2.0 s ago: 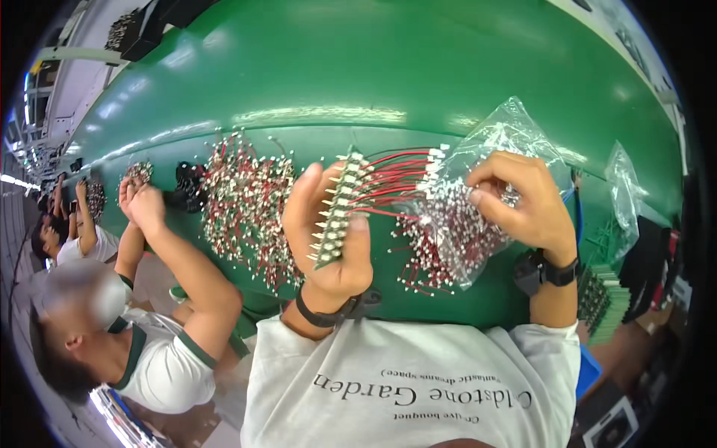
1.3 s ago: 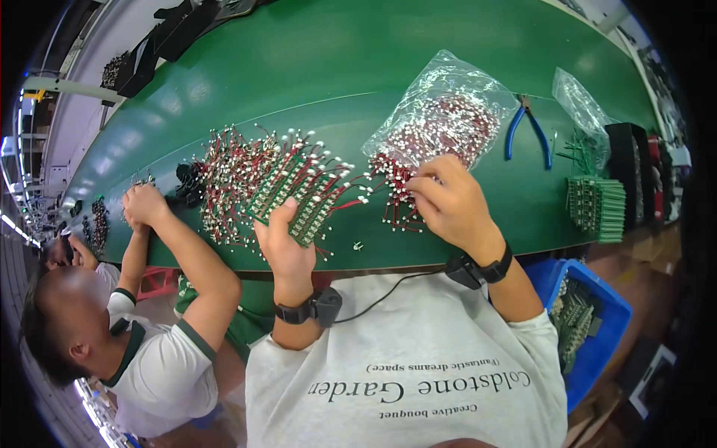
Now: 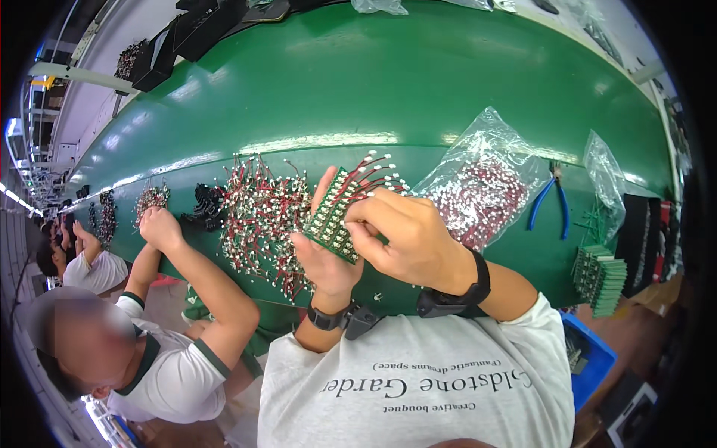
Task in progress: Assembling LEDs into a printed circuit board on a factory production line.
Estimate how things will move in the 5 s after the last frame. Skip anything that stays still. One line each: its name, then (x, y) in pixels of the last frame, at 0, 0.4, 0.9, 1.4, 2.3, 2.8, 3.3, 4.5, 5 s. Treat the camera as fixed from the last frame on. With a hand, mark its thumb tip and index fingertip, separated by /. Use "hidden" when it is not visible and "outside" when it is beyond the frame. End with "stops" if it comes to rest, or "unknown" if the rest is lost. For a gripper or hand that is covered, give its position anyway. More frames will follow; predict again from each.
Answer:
green circuit board panel with red wires: (338, 215) (343, 228) (342, 229) (347, 235) (352, 243) (314, 245) (341, 246) (377, 254) (380, 250)
left hand: (285, 236)/(328, 171) (289, 258)/(333, 182) (303, 259)/(335, 188) (322, 272)/(333, 193) (333, 261)/(347, 206) (263, 258)/(289, 203) (282, 247)/(326, 198) (336, 251)/(370, 207) (349, 250)/(377, 204)
right hand: (358, 224)/(357, 221) (354, 229)/(356, 225) (358, 235)/(358, 230) (363, 243)/(365, 243) (371, 237)/(370, 237) (413, 255)/(405, 248) (410, 272)/(408, 271) (397, 258)/(400, 255) (396, 253)/(399, 250)

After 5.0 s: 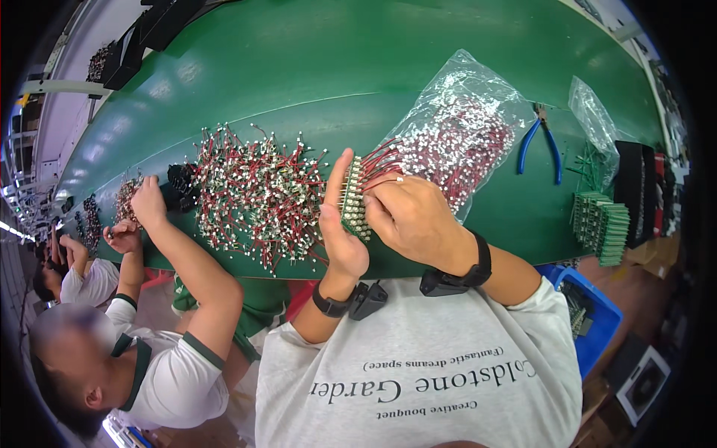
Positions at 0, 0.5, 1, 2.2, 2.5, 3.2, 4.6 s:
green circuit board panel with red wires: (355, 198) (361, 199) (361, 200) (309, 192) (318, 191) (339, 184) (360, 190)
red wire with white connector: hidden hidden hidden hidden (406, 186) (378, 205) (394, 191)
left hand: (319, 200)/(347, 151) (331, 196)/(353, 155) (330, 200)/(361, 162) (321, 206)/(317, 170) (319, 199)/(329, 166) (347, 221)/(346, 174) (365, 234)/(353, 164)
right hand: (374, 202)/(377, 198) (378, 203)/(379, 197) (379, 198)/(382, 198) (408, 217)/(406, 211) (401, 188)/(402, 184) (372, 205)/(370, 197) (383, 198)/(380, 193)

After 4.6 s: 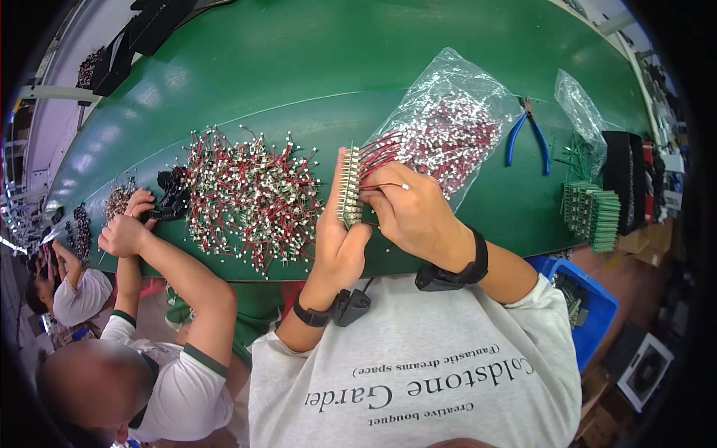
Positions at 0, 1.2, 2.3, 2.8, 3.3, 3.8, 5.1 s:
green circuit board panel with red wires: (351, 187) (272, 199) (328, 177) (339, 171) (248, 201) (286, 186) (324, 180)
red wire with white connector: hidden (339, 242) (359, 176) (369, 169) hidden hidden hidden
red wire with white connector: hidden hidden hidden hidden hidden (349, 209) (366, 190)
left hand: (357, 230)/(342, 161) (276, 231)/(269, 173) (350, 210)/(347, 176) (355, 207)/(355, 178) (274, 240)/(240, 187) (307, 228)/(279, 168) (338, 224)/(315, 170)
right hand: (374, 194)/(370, 188) (352, 242)/(348, 238) (355, 194)/(355, 186) (364, 186)/(364, 181) (358, 224)/(351, 213) (358, 208)/(351, 203) (361, 198)/(364, 192)

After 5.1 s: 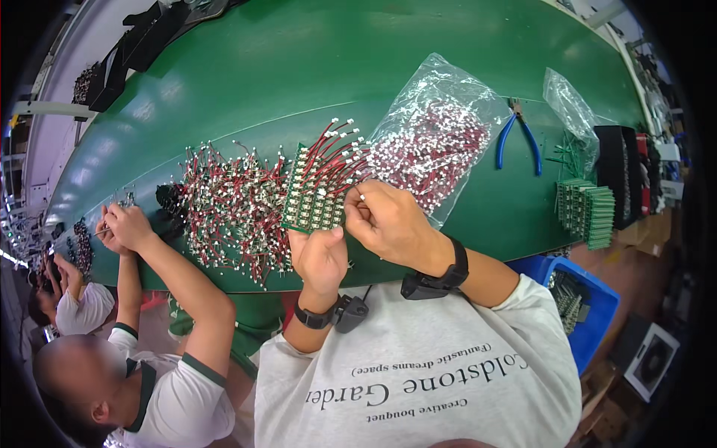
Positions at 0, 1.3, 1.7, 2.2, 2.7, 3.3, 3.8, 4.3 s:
green circuit board panel with red wires: (315, 193) (327, 192) (336, 190) (331, 188) (332, 188) (330, 189) (325, 188) (277, 205)
red wire with white connector: (356, 200) (365, 189) (371, 191) (373, 196) (358, 192) (368, 185) (366, 183) hidden
left hand: (331, 235)/(306, 183) (348, 233)/(321, 173) (354, 231)/(328, 169) (348, 232)/(334, 179) (351, 232)/(325, 171) (348, 232)/(336, 188) (340, 232)/(328, 181) (299, 248)/(267, 195)
right hand: (352, 209)/(355, 203) (359, 209)/(360, 205) (366, 210)/(364, 202) (369, 211)/(368, 205) (367, 209)/(365, 201) (369, 205)/(365, 200) (362, 203)/(362, 197) (368, 243)/(361, 232)

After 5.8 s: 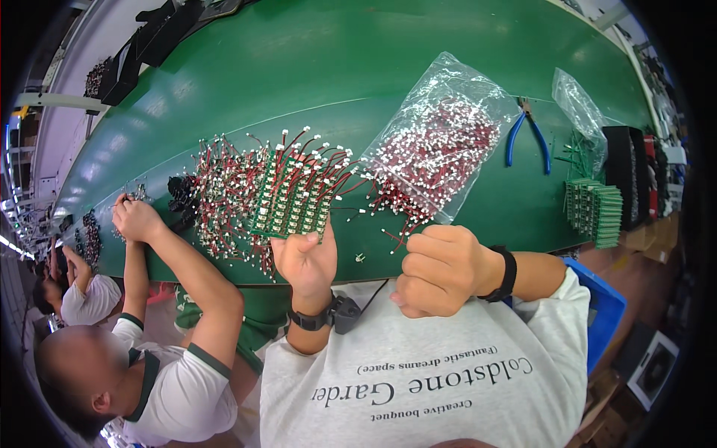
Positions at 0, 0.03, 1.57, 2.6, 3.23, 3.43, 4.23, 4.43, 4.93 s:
green circuit board panel with red wires: (292, 197) (292, 198) (332, 235) (365, 275) (337, 269) (318, 263) (329, 251) (339, 241) (353, 235)
red wire with white connector: hidden hidden hidden hidden hidden hidden hidden (392, 193) (370, 278)
left hand: (311, 240)/(280, 183) (312, 239)/(280, 182) (341, 279)/(324, 220) (371, 306)/(365, 262) (345, 301)/(328, 240) (309, 292)/(310, 229) (299, 267)/(315, 209) (294, 259)/(322, 199) (304, 255)/(329, 199)
right hand: (402, 281)/(423, 282) (400, 281)/(422, 282) (538, 237)/(540, 237) (380, 262)/(377, 252) (460, 250)/(462, 238) (460, 256)/(462, 244) (391, 193)/(391, 186) (400, 193)/(396, 183) (377, 277)/(377, 273)

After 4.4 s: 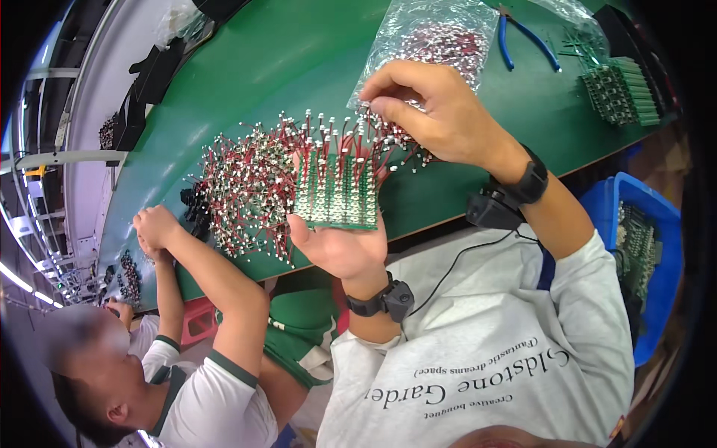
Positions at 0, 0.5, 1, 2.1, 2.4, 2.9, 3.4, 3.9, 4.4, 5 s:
green circuit board panel with red wires: (337, 192) (358, 188) (354, 192) (385, 197) (393, 192) (394, 189) (402, 192) (302, 237) (296, 246) (298, 254)
red wire with white connector: (371, 110) (371, 212) (368, 205) (401, 208) (413, 200) (421, 197) (428, 207) hidden hidden hidden
red wire with white connector: (448, 162) (448, 162) (448, 162) (448, 162) (448, 162) (448, 162) (448, 162) (428, 160) hidden hidden
left hand: (285, 218)/(310, 152) (301, 217)/(325, 159) (306, 217)/(316, 159) (359, 219)/(350, 148) (369, 210)/(355, 139) (369, 211)/(365, 146) (376, 209)/(359, 149) (263, 265)/(268, 197) (259, 278)/(260, 220) (264, 280)/(261, 223)
right hand: (379, 107)/(372, 98) (383, 213)/(376, 200) (382, 206)/(374, 197) (414, 219)/(410, 207) (420, 211)/(414, 201) (421, 206)/(418, 198) (417, 199)/(422, 195) (425, 162)/(417, 149) (393, 187)/(398, 174) (355, 165)/(352, 159)

